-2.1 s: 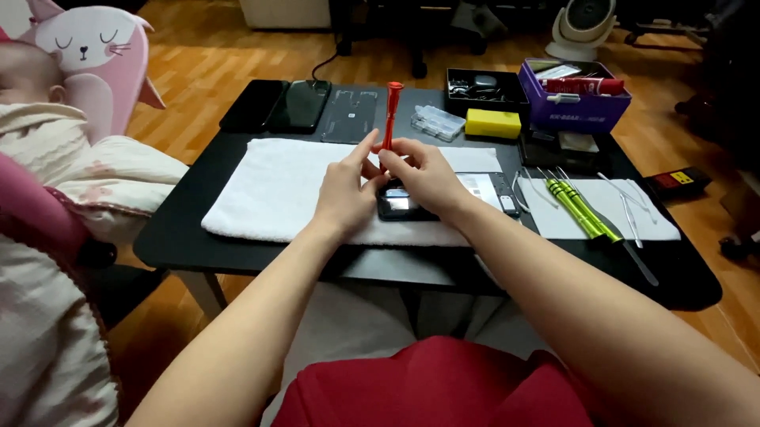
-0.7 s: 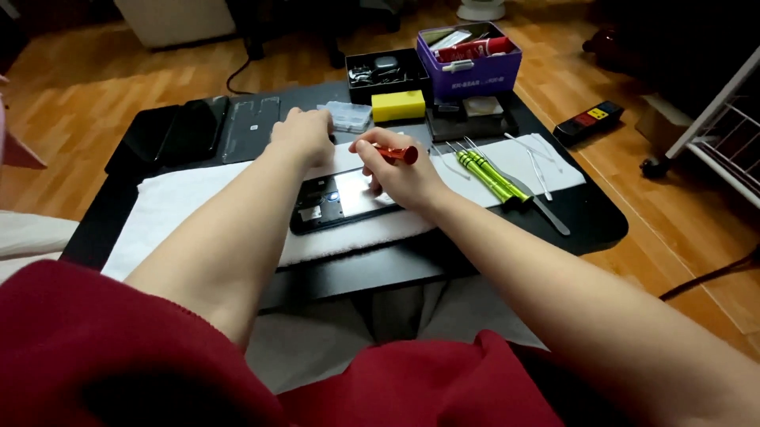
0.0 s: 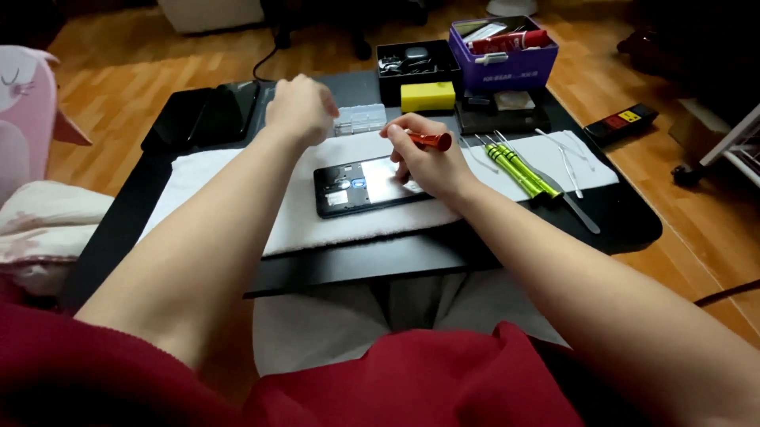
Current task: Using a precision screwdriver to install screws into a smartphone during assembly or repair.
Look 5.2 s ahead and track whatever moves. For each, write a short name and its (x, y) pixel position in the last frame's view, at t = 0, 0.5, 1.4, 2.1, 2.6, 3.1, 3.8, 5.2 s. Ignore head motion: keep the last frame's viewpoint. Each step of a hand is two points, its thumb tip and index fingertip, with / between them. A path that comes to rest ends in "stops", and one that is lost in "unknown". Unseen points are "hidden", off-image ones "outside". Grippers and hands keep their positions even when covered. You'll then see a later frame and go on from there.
clear plastic screw box: (360, 120) (359, 117) (367, 120) (369, 119) (369, 119) (372, 115) stops
left hand: (325, 120)/(336, 119) (327, 142)/(341, 133) (333, 149)/(346, 136) (341, 141)/(343, 134) (341, 136)/(339, 129) (342, 133)/(345, 127) (343, 133)/(343, 127) (336, 143)/(345, 126)

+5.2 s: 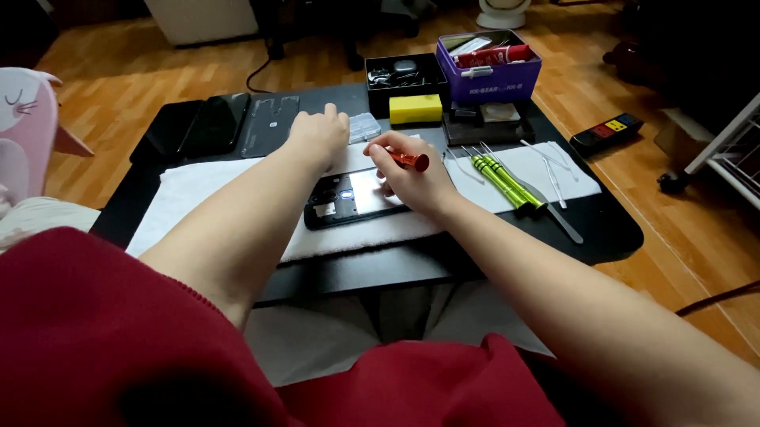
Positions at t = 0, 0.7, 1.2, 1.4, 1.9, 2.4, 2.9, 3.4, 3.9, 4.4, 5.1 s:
left hand: (325, 154)/(334, 137) (326, 149)/(334, 135) (334, 145)/(344, 138) (333, 144)/(342, 141) (338, 141)/(344, 139) (335, 141)/(342, 147) (343, 139)/(346, 140) (345, 142)/(348, 142) (349, 140)/(351, 141) (353, 142)/(352, 142) (351, 141)/(355, 136)

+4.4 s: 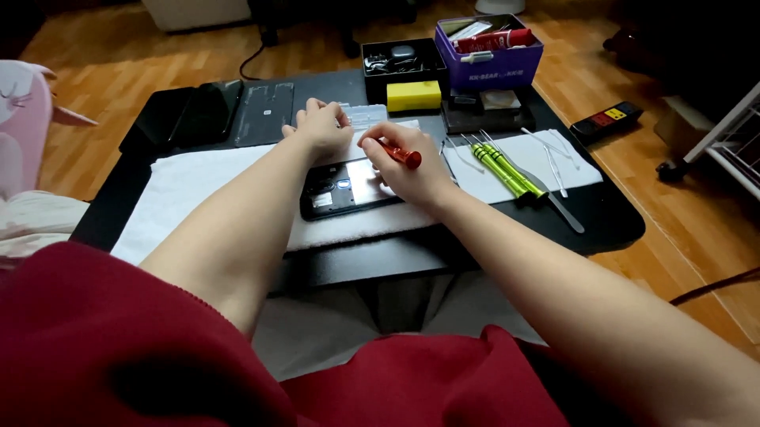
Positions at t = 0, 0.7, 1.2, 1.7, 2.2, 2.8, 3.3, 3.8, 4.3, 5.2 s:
red precision screwdriver: (395, 153) (395, 153) (391, 148) (371, 117) (363, 125) (362, 125) (363, 125) (305, 116) (281, 140) (278, 149)
clear plastic screw box: (365, 117) (367, 117) (334, 121) stops
left hand: (350, 130)/(348, 130) (347, 129)/(352, 123) (318, 117)/(316, 113) (294, 155)/(294, 149) (307, 166)/(306, 159) (310, 169)/(305, 152) (311, 171)/(306, 152) (300, 195)/(302, 161) (296, 211)/(304, 182) (294, 212)/(306, 187)
right hand: (365, 137)/(359, 141) (364, 140)/(359, 139) (359, 144)/(357, 137) (344, 116)/(335, 132) (335, 128)/(340, 134) (333, 126)/(335, 132) (332, 128)/(335, 133) (288, 135)/(295, 139) (265, 162)/(281, 166) (262, 174)/(276, 174)

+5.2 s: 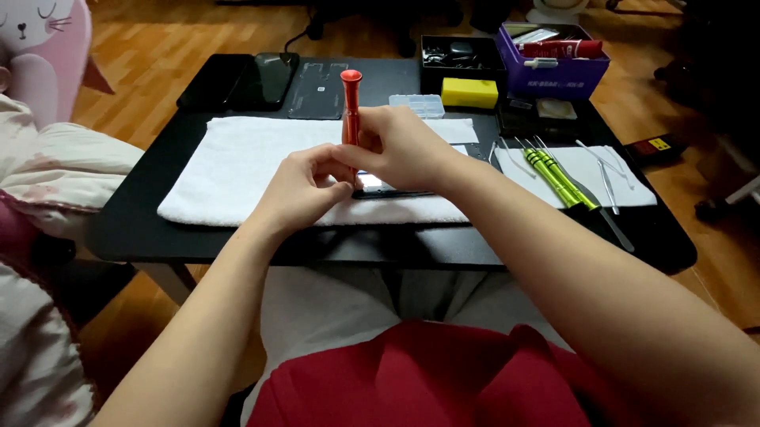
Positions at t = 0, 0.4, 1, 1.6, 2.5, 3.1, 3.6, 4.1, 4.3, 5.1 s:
left hand: (352, 191)/(366, 168) (352, 190)/(364, 172) (349, 189)/(361, 173) (355, 191)/(361, 176) (365, 196)/(360, 177) (366, 187)/(362, 169) (362, 167)/(370, 155) (373, 172)/(359, 150) (367, 162)/(359, 148) (375, 168)/(361, 144)
right hand: (332, 148)/(343, 150) (337, 151)/(338, 150) (336, 157)/(339, 149) (332, 154)/(339, 151) (333, 156)/(340, 152) (329, 156)/(351, 150) (327, 141)/(351, 139) (343, 132)/(351, 125) (342, 132)/(353, 125) (341, 136)/(347, 134)

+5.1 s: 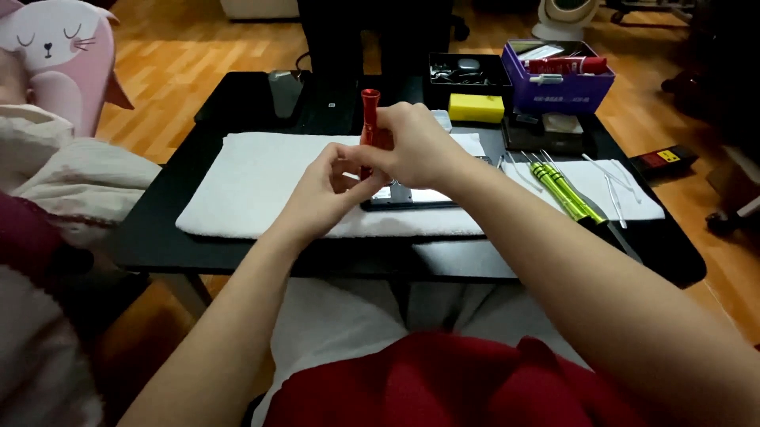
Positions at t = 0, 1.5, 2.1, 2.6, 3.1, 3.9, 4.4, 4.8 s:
left hand: (387, 181)/(373, 158) (368, 173)/(382, 170) (378, 174)/(381, 168) (381, 181)/(387, 168) (375, 176)/(383, 175) (378, 178)/(378, 168) (367, 176)/(384, 170) (381, 177)/(371, 176)
right hand: (353, 150)/(360, 148) (358, 153)/(351, 148) (346, 151)/(361, 158) (354, 158)/(355, 155) (349, 160)/(352, 155) (355, 154)/(378, 166) (353, 158)/(354, 154) (343, 160)/(363, 161)

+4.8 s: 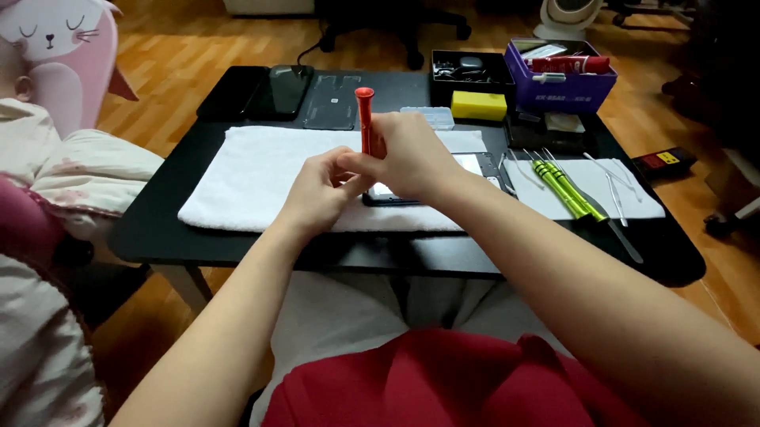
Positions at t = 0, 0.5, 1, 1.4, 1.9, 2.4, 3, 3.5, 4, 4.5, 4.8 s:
red precision screwdriver: (366, 136) (377, 134) (365, 132) (372, 130) (379, 122) (376, 127) (481, 117) (484, 123) (480, 127) stops
left hand: (381, 173)/(370, 172) (391, 190)/(387, 172) (373, 172)/(375, 169) (352, 165)/(375, 162) (345, 177)/(356, 143) (356, 181)/(360, 148) (389, 145)/(399, 131) (403, 137)/(406, 130) (388, 133)/(404, 128) (401, 134)/(402, 132) (398, 141)/(404, 135)
right hand: (343, 156)/(363, 157) (361, 151)/(366, 143) (352, 153)/(361, 154) (359, 147)/(363, 147) (365, 135)/(365, 131) (365, 136)/(366, 134) (465, 109)/(460, 124) (467, 113)/(461, 129) (467, 117)/(462, 129) stops

